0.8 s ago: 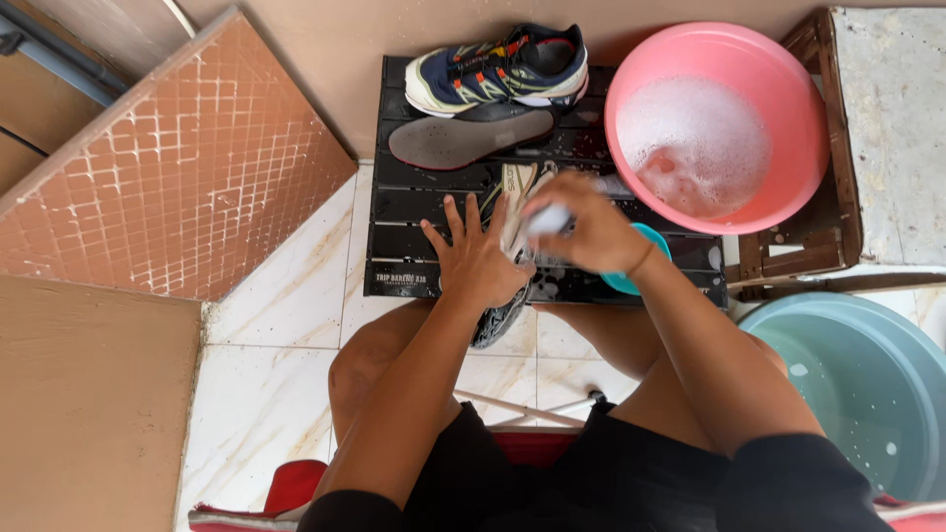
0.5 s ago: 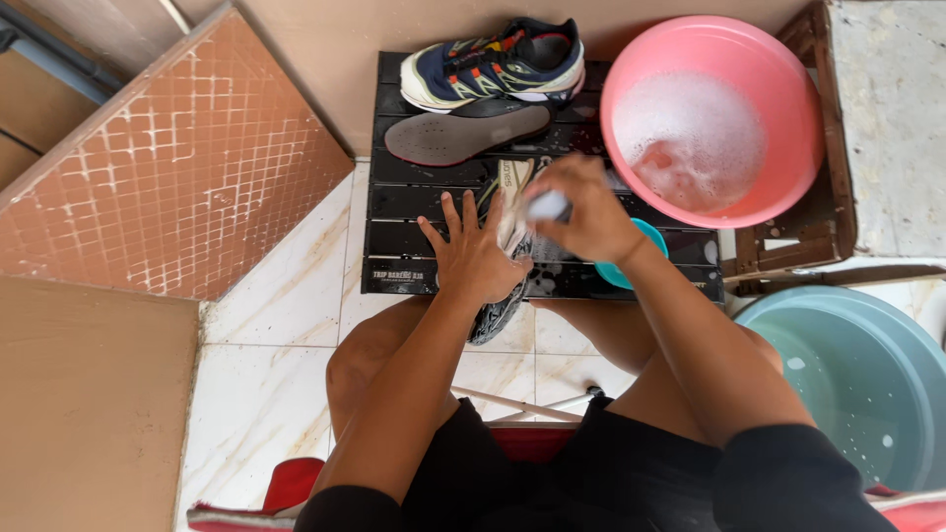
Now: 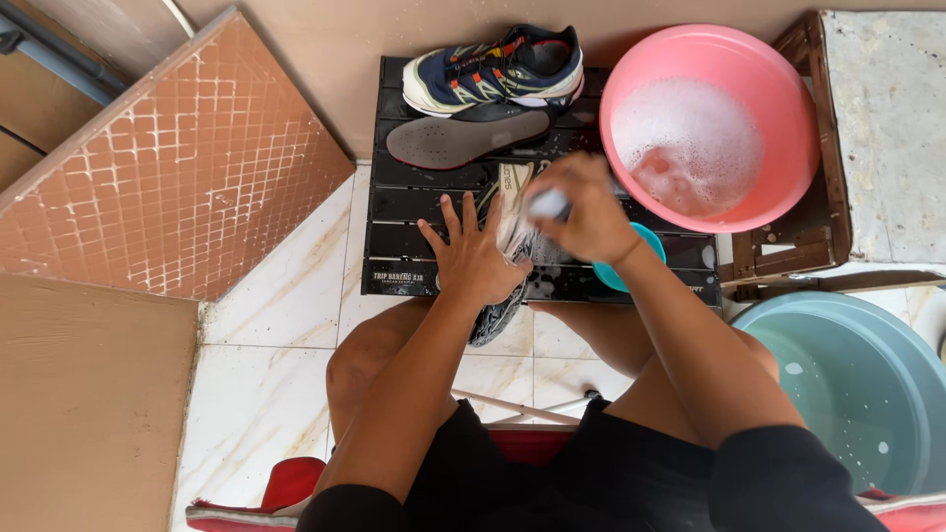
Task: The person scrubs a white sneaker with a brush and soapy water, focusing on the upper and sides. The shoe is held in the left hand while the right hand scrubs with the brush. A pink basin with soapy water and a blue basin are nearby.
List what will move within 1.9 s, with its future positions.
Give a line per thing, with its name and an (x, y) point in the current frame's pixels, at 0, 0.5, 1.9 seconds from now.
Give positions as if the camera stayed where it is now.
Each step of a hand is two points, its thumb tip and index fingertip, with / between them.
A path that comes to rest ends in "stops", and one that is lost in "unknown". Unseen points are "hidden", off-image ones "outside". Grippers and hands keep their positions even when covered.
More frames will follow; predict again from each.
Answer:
white scrub brush: (544, 204) (548, 196) (527, 235)
right hand: (526, 226)/(524, 193) (531, 222)/(527, 189) (517, 245)/(528, 220)

